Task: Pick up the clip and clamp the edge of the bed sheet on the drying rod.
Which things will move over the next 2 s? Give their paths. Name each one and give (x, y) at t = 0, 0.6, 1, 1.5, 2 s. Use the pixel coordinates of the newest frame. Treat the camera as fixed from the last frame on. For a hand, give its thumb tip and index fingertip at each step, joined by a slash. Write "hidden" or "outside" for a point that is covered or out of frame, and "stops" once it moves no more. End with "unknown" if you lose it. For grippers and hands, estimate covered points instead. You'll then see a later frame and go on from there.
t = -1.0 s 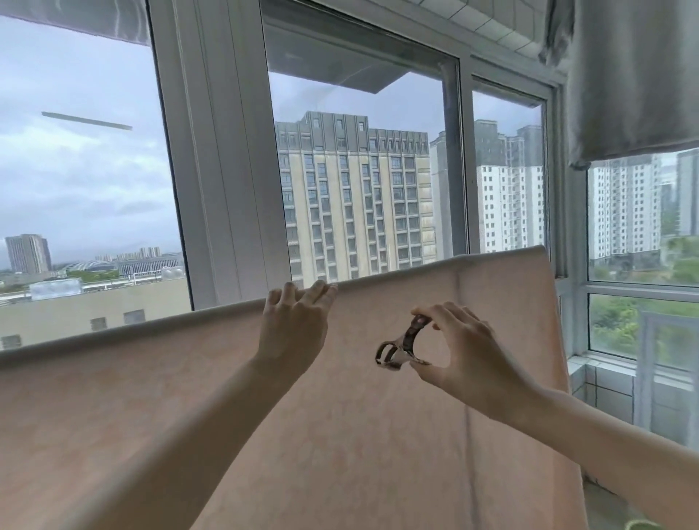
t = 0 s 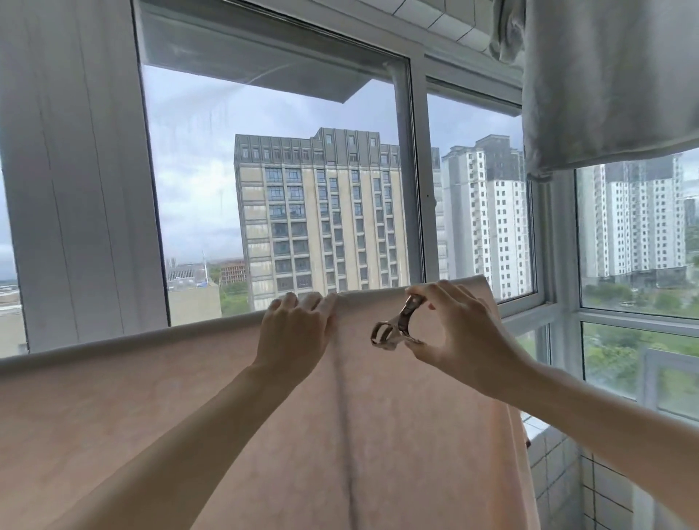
metal clip: (395, 327) (454, 285) (447, 280) (421, 288) (415, 299)
left hand: (329, 319)/(326, 297) (392, 292)/(380, 292) (393, 292)/(382, 288) (393, 293)/(379, 291) (373, 301)/(370, 281)
right hand: (402, 344)/(407, 293) (457, 301)/(453, 253) (470, 276)/(449, 242) (444, 270)/(418, 248) (412, 285)/(399, 261)

